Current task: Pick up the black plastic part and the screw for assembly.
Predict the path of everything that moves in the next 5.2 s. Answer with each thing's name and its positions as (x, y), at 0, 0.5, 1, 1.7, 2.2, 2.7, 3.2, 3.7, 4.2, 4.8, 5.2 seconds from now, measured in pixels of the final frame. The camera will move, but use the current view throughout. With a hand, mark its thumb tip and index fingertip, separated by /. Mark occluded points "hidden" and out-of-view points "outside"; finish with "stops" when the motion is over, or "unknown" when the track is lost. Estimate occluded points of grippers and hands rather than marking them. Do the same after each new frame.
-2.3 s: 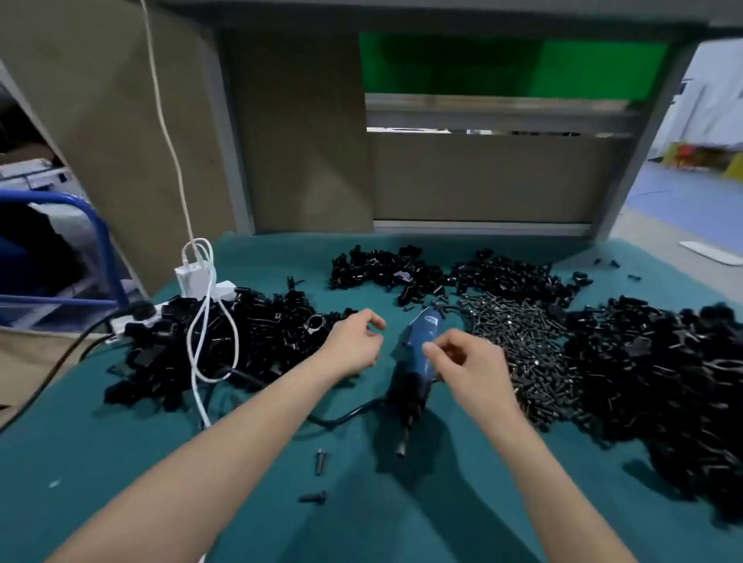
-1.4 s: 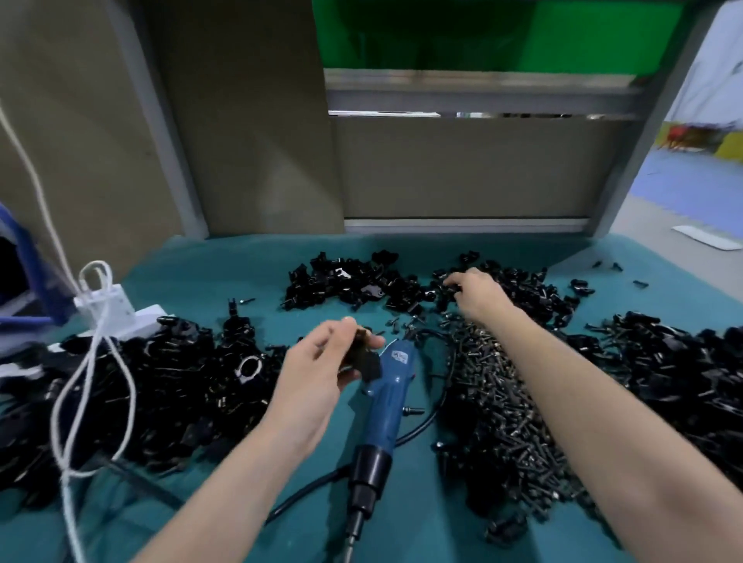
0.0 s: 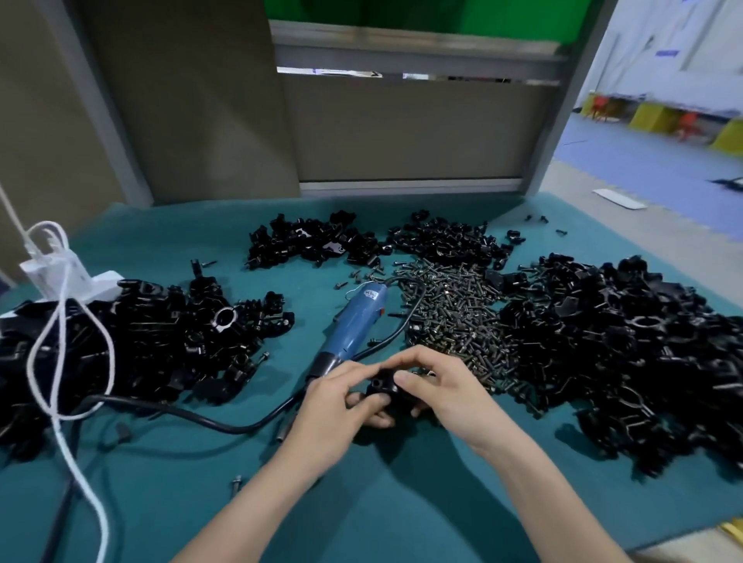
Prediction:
black plastic clamp: (384, 387) (387, 377) (399, 384) (399, 386) (389, 392) (381, 395) (394, 386) (395, 385) (401, 383) stops
left hand: (381, 399)/(390, 366) (379, 394)/(377, 368) (387, 402)/(387, 375) (387, 402)/(388, 375) (388, 398)/(388, 380) (385, 398)/(388, 392) (385, 398)/(390, 377) stops
right hand: (395, 376)/(383, 370) (381, 388)/(379, 360) (457, 343)/(454, 330) (497, 328)/(493, 324) (387, 371)/(378, 370) (359, 379)/(375, 373) (380, 376)/(368, 371) (364, 379)/(384, 375) (473, 402)/(458, 396) (471, 391)/(464, 385) (487, 400)/(459, 394)

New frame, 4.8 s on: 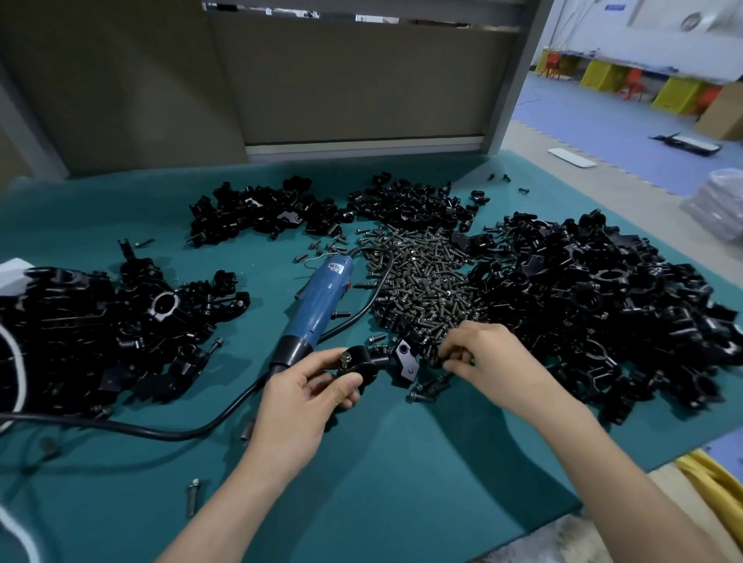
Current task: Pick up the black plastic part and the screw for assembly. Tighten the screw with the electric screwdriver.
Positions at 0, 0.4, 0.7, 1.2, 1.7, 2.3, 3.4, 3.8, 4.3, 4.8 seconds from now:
blue electric screwdriver: (311, 316) (311, 316) (311, 316) (311, 316) (311, 316) (311, 316) (311, 316) (311, 316) (309, 320) (345, 264)
black plastic clamp: (374, 362) (373, 361) (375, 363) (374, 364) (371, 363) (366, 365) (358, 356) (281, 368) (197, 344) (214, 349)
metal screw: (346, 360) (345, 357) (348, 360) (353, 361) (349, 359) (349, 363) (340, 345) (283, 346) hidden hidden
metal screw: hidden hidden hidden (389, 349) (383, 349) (365, 344) hidden hidden hidden hidden
left hand: (357, 380)/(356, 352) (356, 378)/(354, 352) (358, 380)/(356, 353) (360, 382)/(358, 353) (357, 378)/(356, 353) (360, 380)/(361, 354) (354, 358)/(361, 337) (323, 349)/(315, 340) (226, 316)/(229, 333) (240, 328)/(243, 348)
right hand: (443, 360)/(436, 354) (460, 367)/(432, 364) (458, 362)/(444, 362) (389, 347)/(391, 342) (386, 344)/(387, 335) (367, 341)/(373, 339) (354, 332)/(358, 351) (297, 336)/(283, 360) (282, 297)/(325, 308) (321, 218)/(324, 234)

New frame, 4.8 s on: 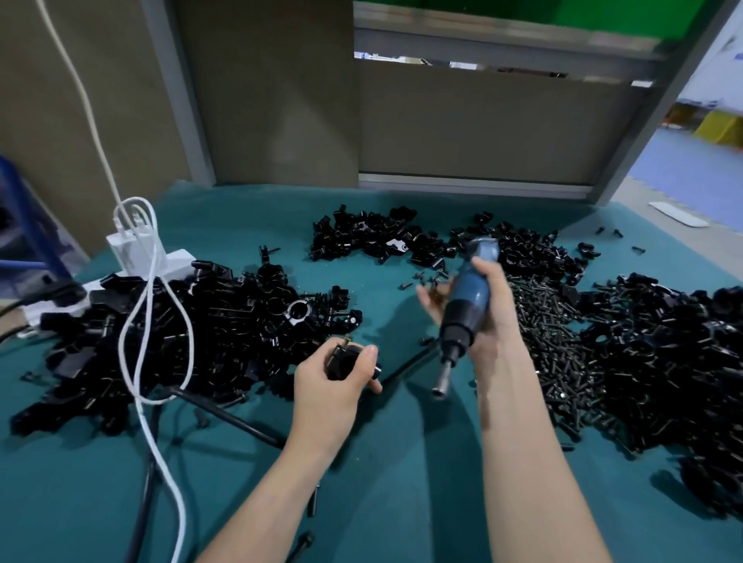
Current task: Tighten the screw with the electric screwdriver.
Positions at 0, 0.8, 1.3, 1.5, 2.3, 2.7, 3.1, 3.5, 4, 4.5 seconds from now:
blue electric screwdriver: (467, 302) (493, 272) (476, 270) (491, 277) (493, 272) (489, 272) (485, 271) (480, 270) (479, 268) (506, 268)
black plastic clamp: (346, 361) (363, 372) (373, 382) (371, 379) (374, 385) (373, 384) (371, 383) (370, 383) (369, 383) (387, 396)
metal screw: hidden (375, 355) (388, 369) (386, 367) (390, 376) (389, 375) (387, 375) (387, 374) (386, 374) (406, 385)
left hand: (370, 346)/(370, 365) (394, 371)/(371, 378) (405, 382)/(380, 389) (403, 379)/(380, 389) (408, 384)/(385, 393) (406, 383)/(383, 392) (405, 381)/(383, 393) (403, 381)/(382, 393) (401, 380)/(388, 392) (403, 368)/(406, 400)
right hand: (458, 258)/(447, 269) (502, 225)/(506, 228) (480, 223)/(485, 230) (501, 229)/(504, 234) (505, 224)/(506, 228) (500, 222)/(502, 228) (496, 221)/(498, 227) (492, 221)/(493, 226) (489, 220)/(490, 225) (540, 227)/(521, 210)

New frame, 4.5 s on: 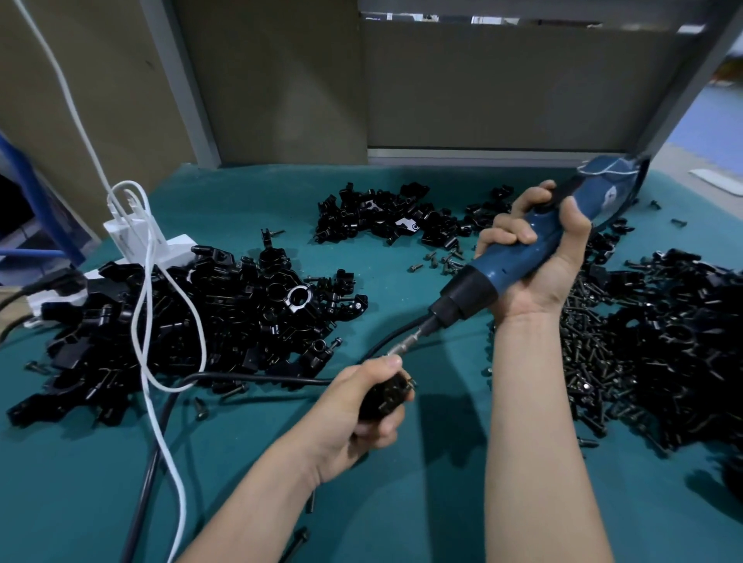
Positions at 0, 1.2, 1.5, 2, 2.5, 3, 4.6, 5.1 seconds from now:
black plastic clamp: (387, 394) (372, 386) (373, 385) (372, 388) (368, 386) (365, 384) hidden hidden
left hand: (405, 363)/(408, 397) (391, 350)/(384, 390) (392, 351)/(382, 390) (397, 353)/(394, 382) (394, 352)/(389, 377) (390, 348)/(383, 376) unknown
right hand: (564, 201)/(542, 182) (552, 196)/(529, 186) (553, 199)/(529, 184) (551, 200)/(529, 183) (539, 199)/(521, 186) (533, 200)/(514, 186) unknown

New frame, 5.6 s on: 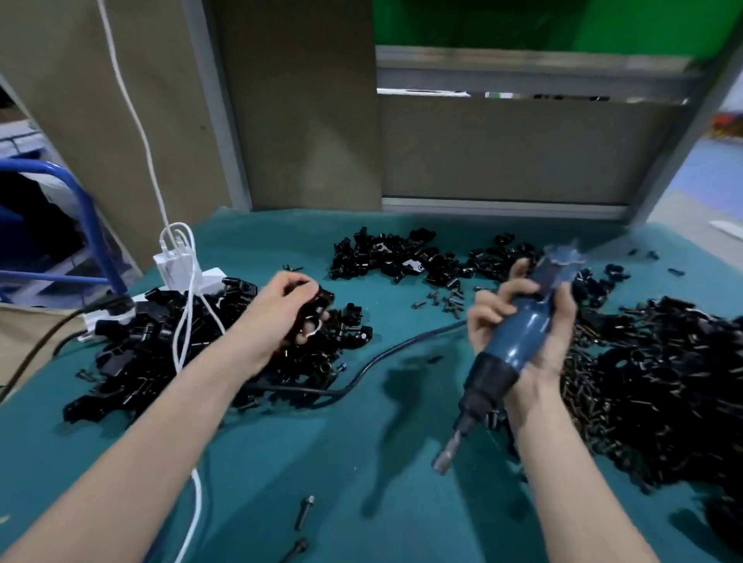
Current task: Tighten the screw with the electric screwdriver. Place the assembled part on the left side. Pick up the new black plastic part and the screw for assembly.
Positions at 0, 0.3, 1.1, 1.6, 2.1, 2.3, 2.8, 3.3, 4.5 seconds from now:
blue electric screwdriver: (515, 342) (457, 378) (454, 369) (457, 370) (439, 405) stops
black plastic clamp: (309, 309) hidden hidden (287, 320) stops
black plastic clamp: hidden hidden hidden hidden (442, 330) (412, 357) (393, 360) (406, 357) (397, 388)
left hand: (316, 290)/(318, 293) (310, 303)/(298, 297) (444, 255)/(456, 253) (496, 257)/(490, 255) (433, 328)/(437, 336) (412, 346)/(419, 355) (369, 337)/(386, 316) (374, 327)/(399, 329) (394, 414)/(396, 387)
right hand: (544, 272)/(513, 256) (442, 329)/(500, 297) (435, 356)/(447, 327) (440, 356)/(453, 326) (438, 345)/(445, 299) (414, 366)/(408, 336) (391, 371)/(403, 350) (404, 371)/(411, 345) (397, 402)/(392, 364)

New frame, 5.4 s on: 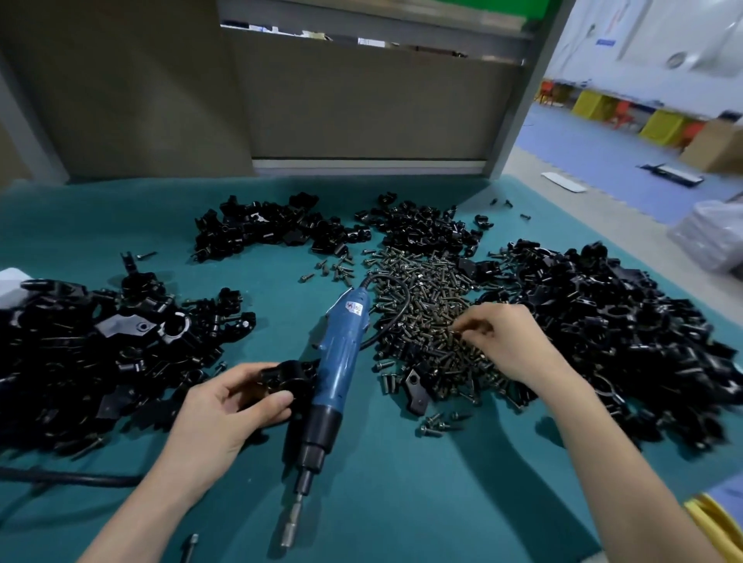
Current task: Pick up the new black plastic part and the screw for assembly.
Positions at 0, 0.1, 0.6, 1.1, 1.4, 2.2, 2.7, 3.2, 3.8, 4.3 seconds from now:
metal screw: hidden hidden hidden hidden hidden hidden (502, 403) (304, 375) (278, 377) (286, 375)
left hand: (286, 399)/(288, 373) (287, 399)/(288, 374) (287, 398)/(289, 372) (283, 400)/(289, 369) (284, 400)/(287, 369) (286, 405)/(290, 368) (288, 402)/(292, 373) (303, 402)/(299, 374) stops
right hand: (465, 333)/(452, 329) (479, 324)/(463, 319) (475, 331)/(461, 323) (470, 394)/(479, 389) (470, 407)/(472, 401) (517, 401)/(525, 394) (516, 411)/(513, 404) (307, 364)/(304, 376) (270, 359)/(274, 369) (289, 359)/(279, 353)

